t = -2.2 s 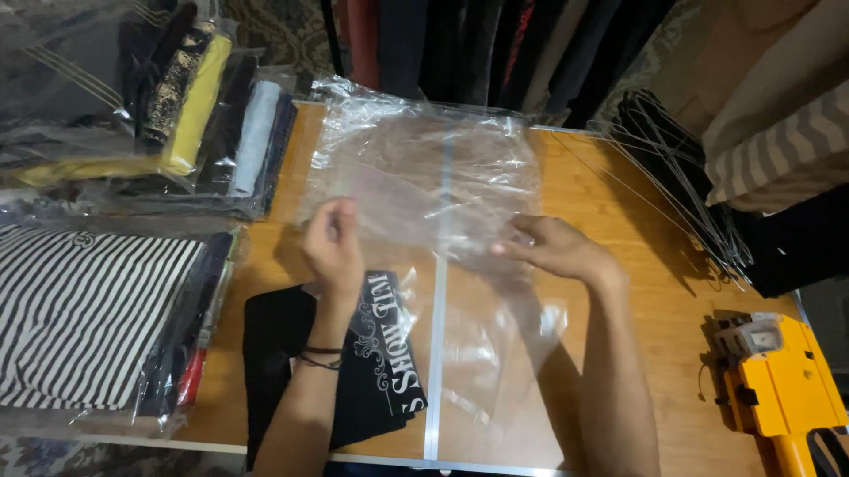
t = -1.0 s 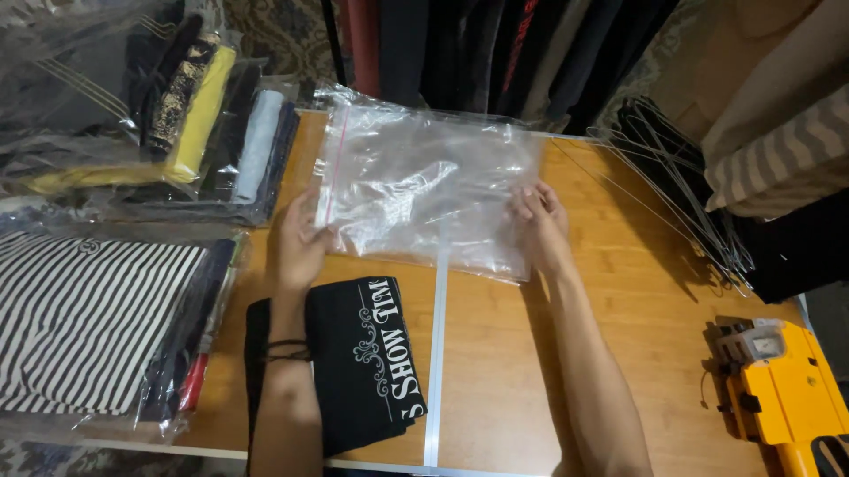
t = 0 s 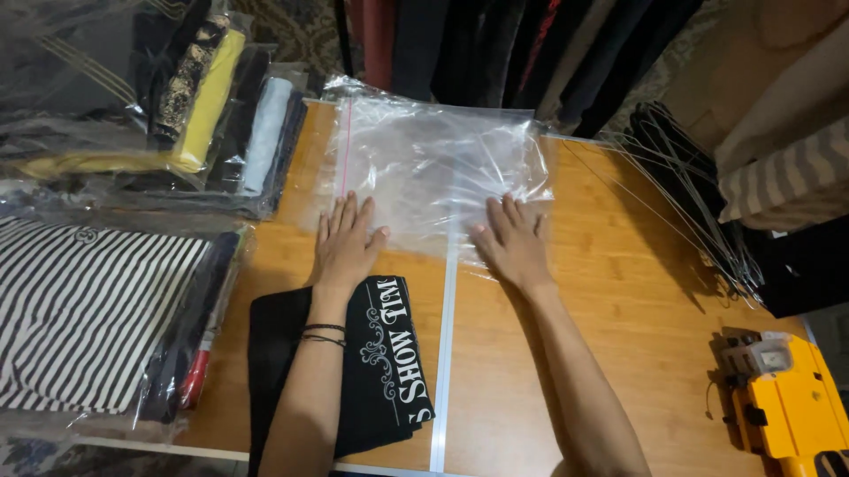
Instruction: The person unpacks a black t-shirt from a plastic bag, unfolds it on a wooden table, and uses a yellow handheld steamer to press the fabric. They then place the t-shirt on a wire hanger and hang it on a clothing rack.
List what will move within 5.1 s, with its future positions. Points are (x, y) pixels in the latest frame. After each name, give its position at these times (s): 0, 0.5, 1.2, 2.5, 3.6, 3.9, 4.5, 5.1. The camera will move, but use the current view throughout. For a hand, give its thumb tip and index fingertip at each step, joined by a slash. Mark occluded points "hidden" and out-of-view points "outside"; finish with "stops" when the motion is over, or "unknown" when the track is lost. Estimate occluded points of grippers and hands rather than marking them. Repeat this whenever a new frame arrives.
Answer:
black printed t-shirt: (345, 368) (346, 378) (425, 390) (521, 387) (509, 383) (508, 383) (455, 382) (471, 380)
left hand: (385, 231)/(367, 196) (369, 218)/(372, 195) (374, 407)/(379, 378) (633, 305)/(635, 282) (529, 422)/(492, 358) (451, 378)/(463, 354) (244, 367)/(238, 331) (366, 375)/(346, 350)
right hand: (478, 230)/(494, 200) (386, 355)/(418, 335) (475, 417)/(491, 386) (654, 434)/(662, 414) (537, 416)/(566, 370) (536, 418)/(565, 373) (539, 420)/(568, 373) (561, 389)/(585, 344)

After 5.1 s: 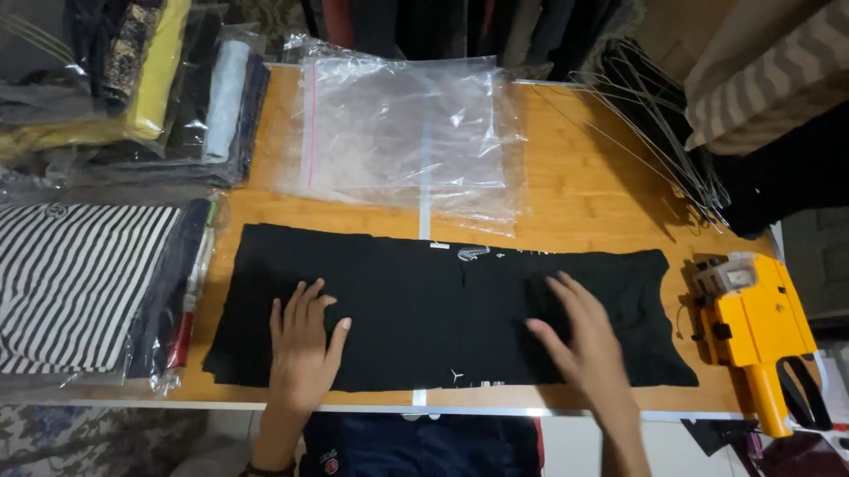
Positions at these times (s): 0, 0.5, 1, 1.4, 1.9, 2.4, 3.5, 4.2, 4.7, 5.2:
black printed t-shirt: (444, 313) (444, 314) (443, 314) (448, 341) (445, 338) (448, 339) (440, 340) stops
left hand: (349, 320)/(328, 299) (336, 342)/(329, 339) (336, 344)/(329, 343) (339, 449)/(329, 415) (295, 359)/(282, 315) (265, 424)/(263, 358) (297, 294)/(296, 290) (298, 295)/(297, 291) (299, 295)/(298, 289) (293, 287)/(291, 284)
right hand: (533, 320)/(556, 277) (538, 290)/(537, 288) (536, 342)/(551, 324) (568, 472)/(563, 461) (522, 366)/(519, 322) (514, 373)/(521, 330) (588, 279)/(583, 287) (506, 313)/(508, 300) (498, 285)/(500, 273) (638, 302)/(639, 294)

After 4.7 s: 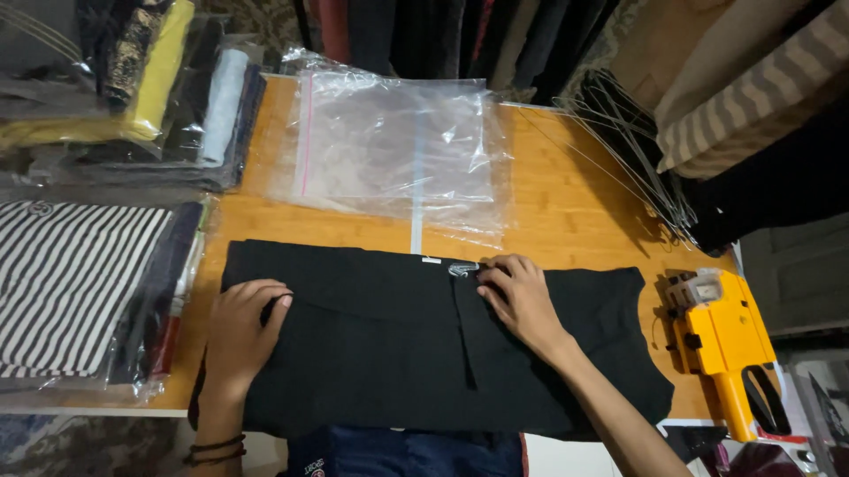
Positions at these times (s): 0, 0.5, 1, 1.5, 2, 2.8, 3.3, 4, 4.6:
black printed t-shirt: (427, 344) (424, 342) (433, 300) (434, 309) (420, 309) (351, 315) (352, 332) (412, 436) (424, 432)
left hand: (286, 297)/(285, 292) (280, 289)/(278, 286) (282, 163)/(275, 165) (367, 205)/(371, 192) (647, 464)/(652, 418) (434, 433)/(413, 443) (299, 403)/(276, 395) unknown
right hand: (481, 291)/(483, 279) (609, 307)/(610, 300) (675, 101)/(678, 104) (603, 206)/(606, 183) (602, 252)/(602, 227) (431, 191)/(415, 171) (314, 265)/(316, 253) (540, 332)/(552, 339) (533, 448)/(512, 380)

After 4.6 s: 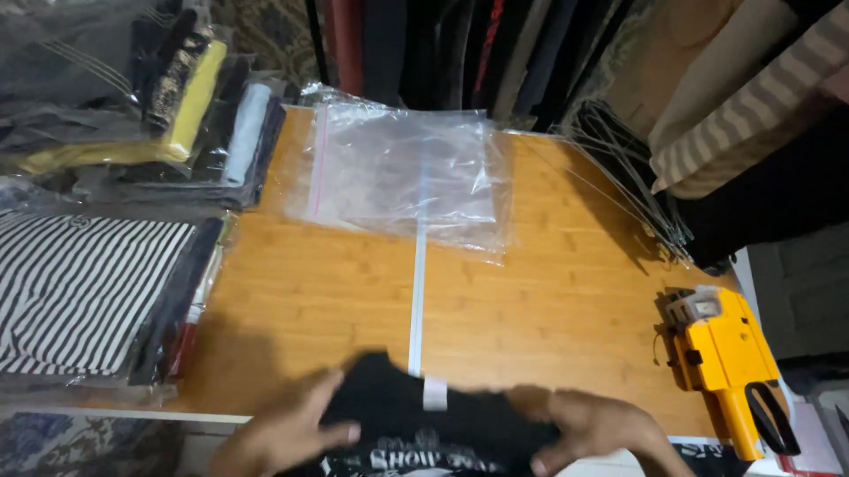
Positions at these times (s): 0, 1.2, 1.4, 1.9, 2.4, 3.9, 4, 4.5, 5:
black printed t-shirt: (431, 440) (437, 435) (444, 351) (454, 356) (423, 347) (430, 358) (427, 356) (424, 366) (424, 366)
yellow price label gun: (723, 344) (723, 344) (723, 344) (723, 344) (723, 344) (723, 344) (723, 344) (724, 337) (714, 324)
left hand: (352, 418)/(339, 368) (303, 375)/(308, 360) (311, 298)/(309, 279) (215, 265)/(233, 247) (272, 270)/(279, 264) (403, 257)/(407, 237) (454, 285)/(459, 268) (655, 368)/(664, 347) (655, 343)/(662, 321)
right hand: (539, 458)/(518, 392) (613, 415)/(601, 382) (587, 288)/(593, 272) (671, 304)/(676, 277) (594, 294)/(590, 277) (557, 286)/(561, 268) (574, 297)/(580, 279) (697, 390)/(755, 372) (674, 362)/(741, 349)

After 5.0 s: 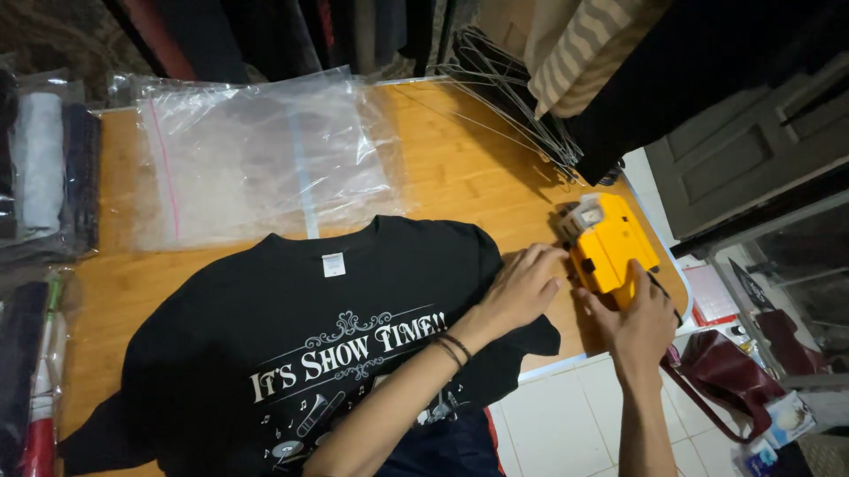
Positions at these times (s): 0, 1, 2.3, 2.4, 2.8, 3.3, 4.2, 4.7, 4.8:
yellow price label gun: (609, 246) (188, 310) (219, 268) (217, 268) (203, 268) (194, 278) (183, 283) (170, 283) (168, 283)
left hand: (559, 280)/(562, 255) (219, 267)/(223, 258) (234, 289)/(239, 299) (233, 290)/(239, 299) (236, 298)/(236, 300) (244, 296)/(239, 302) (241, 291)/(240, 303) (247, 296)/(240, 306) (248, 297)/(240, 306)
right hand: (581, 292)/(637, 264) (350, 309)/(331, 248) (358, 286)/(337, 242) stops

